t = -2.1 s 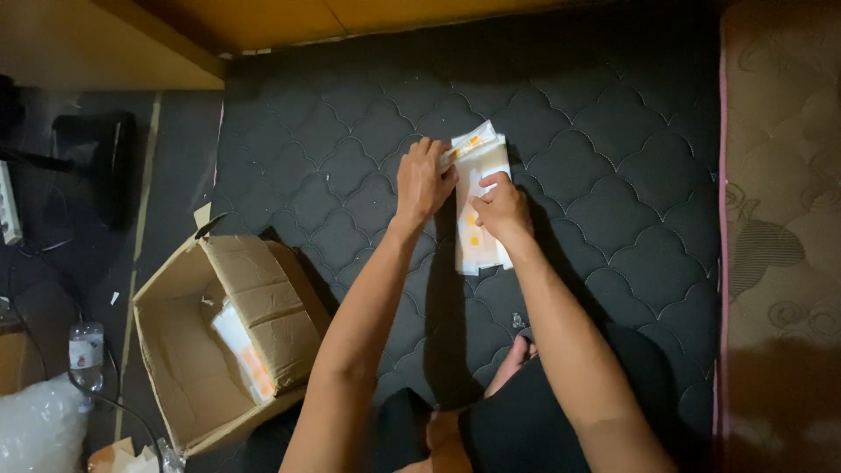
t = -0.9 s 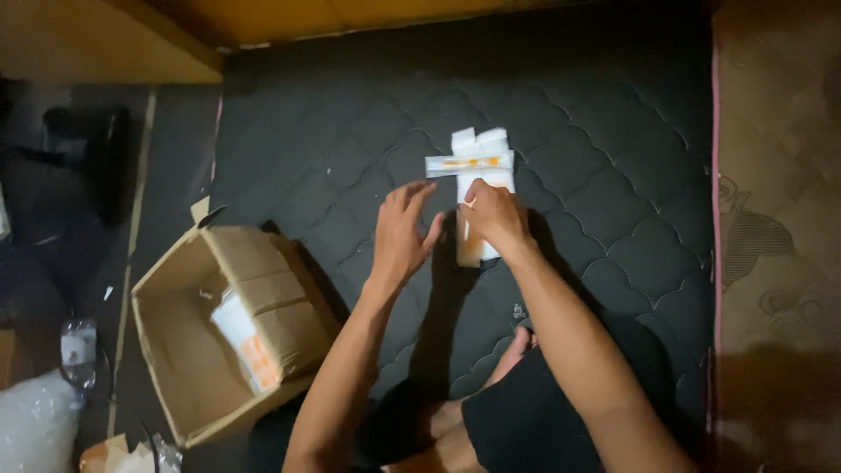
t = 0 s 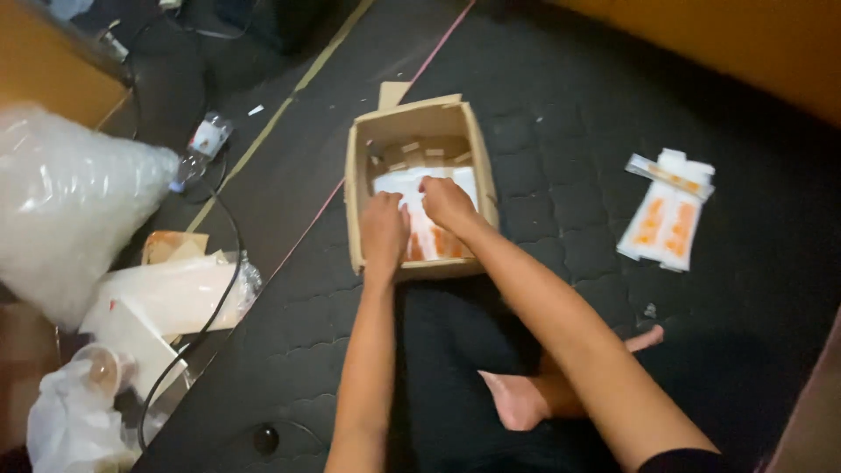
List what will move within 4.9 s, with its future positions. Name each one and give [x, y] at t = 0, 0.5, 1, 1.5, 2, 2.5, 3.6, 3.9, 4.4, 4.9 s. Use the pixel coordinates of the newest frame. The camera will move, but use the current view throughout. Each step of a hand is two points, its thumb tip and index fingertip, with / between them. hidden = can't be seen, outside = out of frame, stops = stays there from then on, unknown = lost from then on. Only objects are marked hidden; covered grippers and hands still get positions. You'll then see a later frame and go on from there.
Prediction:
clear plastic sleeve with orange print and white tab: hidden hidden [436, 175] [559, 306] [585, 334] [600, 340] [573, 303] [578, 303] stops
left hand: [405, 207]/[402, 200] [409, 214]/[408, 209] [410, 201]/[404, 191] [534, 286]/[531, 299] [555, 297]/[556, 302] [586, 296]/[584, 302] [510, 296]/[506, 292] [518, 297]/[513, 294] stops
right hand: [428, 196]/[423, 192] [439, 214]/[450, 213] [422, 199]/[426, 187] [539, 291]/[539, 288] [558, 310]/[557, 296] [572, 307]/[571, 303] [640, 301]/[641, 294] [644, 303]/[644, 294] [645, 306]/[645, 296] [646, 297]/[643, 291]

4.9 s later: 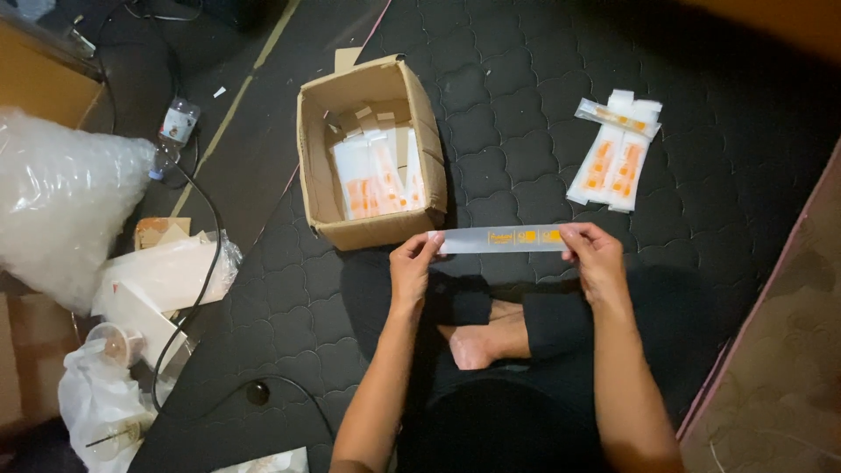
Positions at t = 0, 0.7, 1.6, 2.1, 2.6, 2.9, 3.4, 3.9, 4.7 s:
clear plastic sleeve with orange print and white tab: [503, 239] [523, 243] [507, 248] [498, 246] [503, 245] [502, 246] [503, 241] [516, 247] [526, 239]
left hand: [444, 237]/[443, 237] [494, 299]/[489, 298] [501, 206]/[504, 211] [494, 188]/[494, 195] [497, 185]/[503, 196] [497, 187]/[505, 192] [489, 182]/[498, 190] [454, 253]/[458, 255] [468, 253]/[471, 256]
right hand: [563, 230]/[563, 226] [536, 216]/[517, 219] [506, 241]/[497, 242] [504, 301]/[494, 297] [506, 297]/[496, 299] [504, 298]/[494, 298] [515, 293]/[507, 297] [578, 245]/[570, 246] [550, 237]/[539, 254]

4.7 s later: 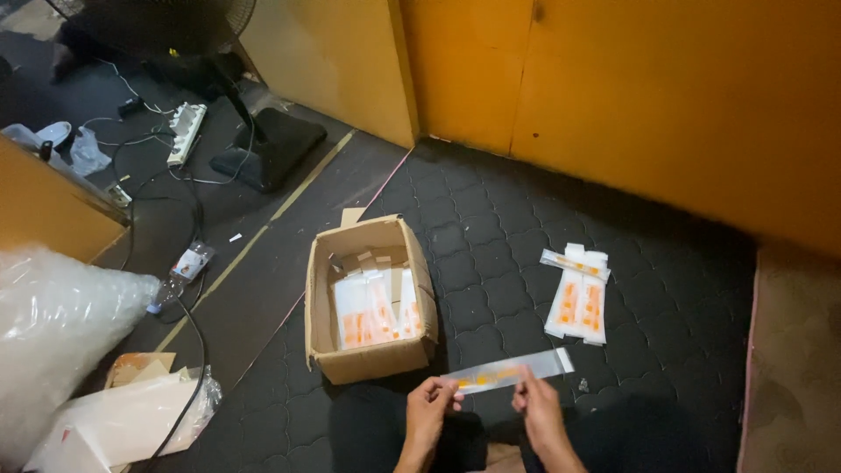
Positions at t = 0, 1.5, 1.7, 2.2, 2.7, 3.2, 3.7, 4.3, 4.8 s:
clear plastic sleeve with orange print and white tab: [506, 372] [503, 363] [503, 362] [515, 380] [511, 413] [482, 358] [491, 358] [487, 356] [489, 366]
left hand: [453, 385]/[456, 389] [444, 365]/[448, 368] [443, 365]/[448, 366] [477, 427]/[478, 425] [494, 367]/[497, 382] [467, 313]/[482, 317] [481, 312]/[494, 317] [488, 308]/[495, 318] [479, 323]/[491, 329]
right hand: [528, 370]/[520, 387] [537, 367]/[523, 361] [537, 367]/[523, 364] [536, 358]/[521, 357] [502, 376]/[491, 379] [502, 413]/[494, 413] [505, 419]/[497, 417] [501, 422]/[492, 412] [500, 432]/[500, 430]

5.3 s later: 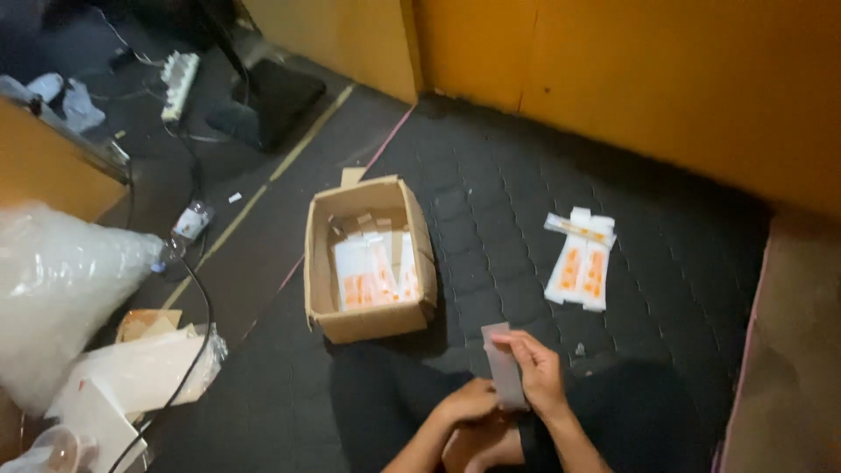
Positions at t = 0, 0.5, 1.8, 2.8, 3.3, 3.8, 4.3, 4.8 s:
clear plastic sleeve with orange print and white tab: [506, 377] [503, 373] [478, 350] [498, 340] [508, 333] [513, 347] [510, 340] [509, 339]
left hand: [500, 402]/[503, 404] [495, 332]/[504, 333] [477, 287]/[484, 298] [458, 289]/[463, 296] [462, 345]/[468, 347] [474, 349]/[477, 355] [448, 342]/[453, 348] [446, 340]/[452, 347]
right hand: [513, 344]/[494, 341] [510, 342]/[495, 341] [485, 390]/[474, 398] [513, 376]/[519, 374] [529, 339]/[508, 338] [502, 343]/[484, 336] [554, 334]/[537, 329] [554, 335]/[537, 332]

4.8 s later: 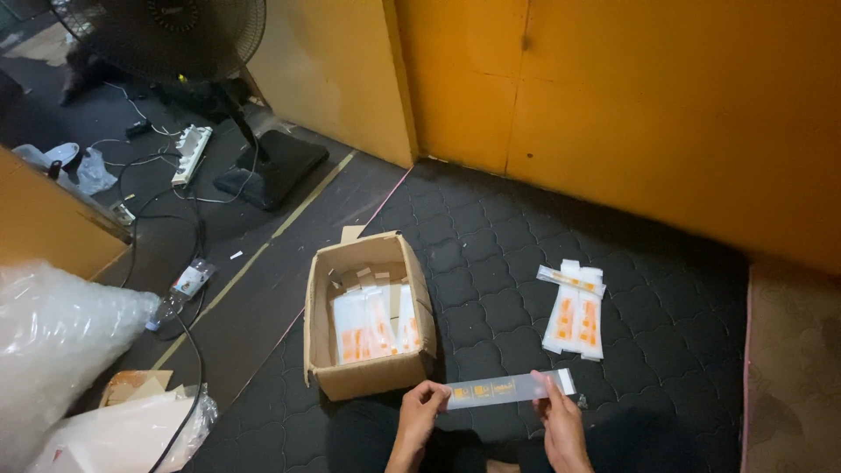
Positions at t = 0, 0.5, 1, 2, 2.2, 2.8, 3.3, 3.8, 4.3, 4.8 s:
clear plastic sleeve with orange print and white tab: [507, 389] [507, 389] [507, 389] [495, 439] [502, 440] [484, 405] [484, 406] [484, 406] [485, 406] [493, 406]
left hand: [444, 391]/[451, 398] [443, 390]/[450, 395] [444, 388]/[450, 397] [489, 392]/[504, 391] [494, 387]/[511, 388] [475, 342]/[492, 349] [476, 341]/[494, 348] [477, 342]/[493, 348] [479, 343]/[494, 350] [504, 366]/[516, 372]
right hand: [552, 383]/[535, 381] [553, 383]/[538, 381] [552, 384]/[534, 382] [494, 407]/[484, 398] [497, 402]/[486, 391] [490, 443]/[476, 448] [490, 443]/[475, 442] [491, 442]/[476, 444] [491, 442]/[475, 443] [519, 396]/[492, 392]

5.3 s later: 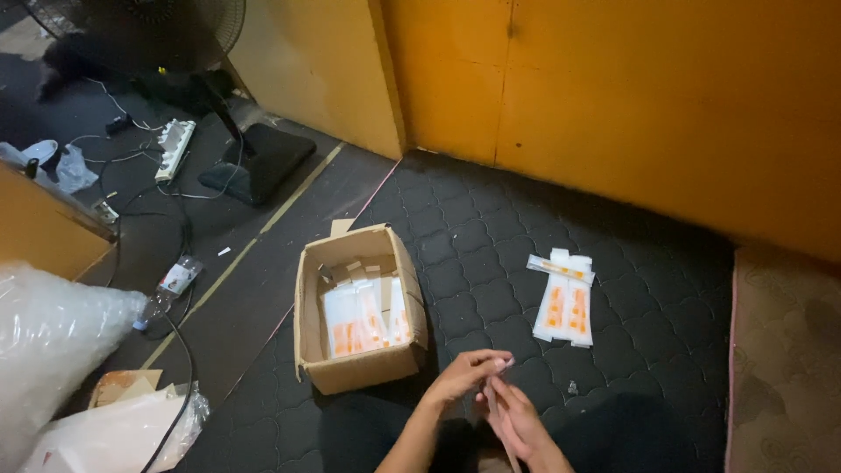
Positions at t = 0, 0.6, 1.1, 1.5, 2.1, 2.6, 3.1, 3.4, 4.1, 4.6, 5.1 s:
narrow clear plastic packet with orange print: [561, 269] [561, 269] [561, 269] [561, 269] [561, 269] [561, 269] [561, 269] [561, 269] [561, 269] [541, 267] [560, 254]
clear plastic sleeve with orange print and white tab: [501, 418] [481, 394] [471, 370] [473, 368] [472, 362] [471, 362] [471, 360] [472, 360] [487, 329] [485, 329] [511, 319]
left hand: [501, 363]/[509, 359] [473, 330]/[488, 334] [459, 309]/[472, 312] [462, 307]/[476, 311] [460, 305]/[474, 308] [461, 302]/[473, 306] [460, 301]/[472, 305] [460, 303]/[472, 305] [478, 318]/[480, 309] [480, 317]/[482, 313] [509, 311]/[506, 306]
right hand: [498, 383]/[488, 384] [483, 379]/[475, 380] [482, 412]/[472, 409] [482, 410]/[472, 407] [483, 405]/[472, 401] [483, 405]/[475, 405] [484, 412]/[477, 411] [484, 411]/[477, 411] [539, 337]/[544, 323] [533, 288]/[531, 277] [545, 283]/[551, 270]

